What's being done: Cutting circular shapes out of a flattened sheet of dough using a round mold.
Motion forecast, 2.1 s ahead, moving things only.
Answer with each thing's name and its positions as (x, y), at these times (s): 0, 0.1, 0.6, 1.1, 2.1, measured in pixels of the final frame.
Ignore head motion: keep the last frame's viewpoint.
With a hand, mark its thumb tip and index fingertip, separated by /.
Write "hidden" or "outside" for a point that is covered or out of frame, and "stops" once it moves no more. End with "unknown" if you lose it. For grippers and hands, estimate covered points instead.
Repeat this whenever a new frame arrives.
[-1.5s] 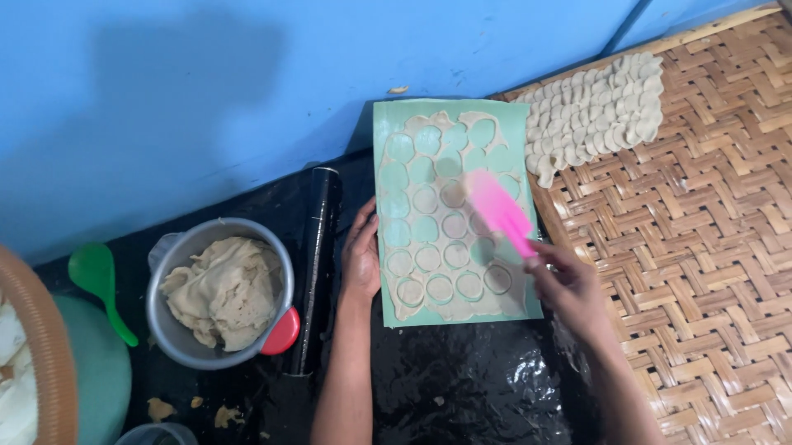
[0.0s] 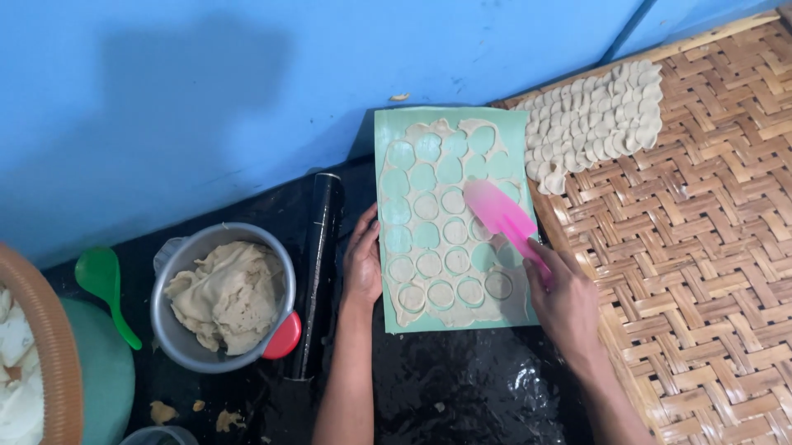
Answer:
pink spatula: (501, 218) (502, 217) (497, 222) (504, 215) (616, 208)
round dough cutout: (453, 201) (453, 201) (453, 201) (472, 188) (593, 168)
right hand: (527, 263)/(532, 241) (526, 262)/(531, 241) (522, 264)/(525, 244) (536, 268)/(531, 251) (628, 253)/(634, 232)

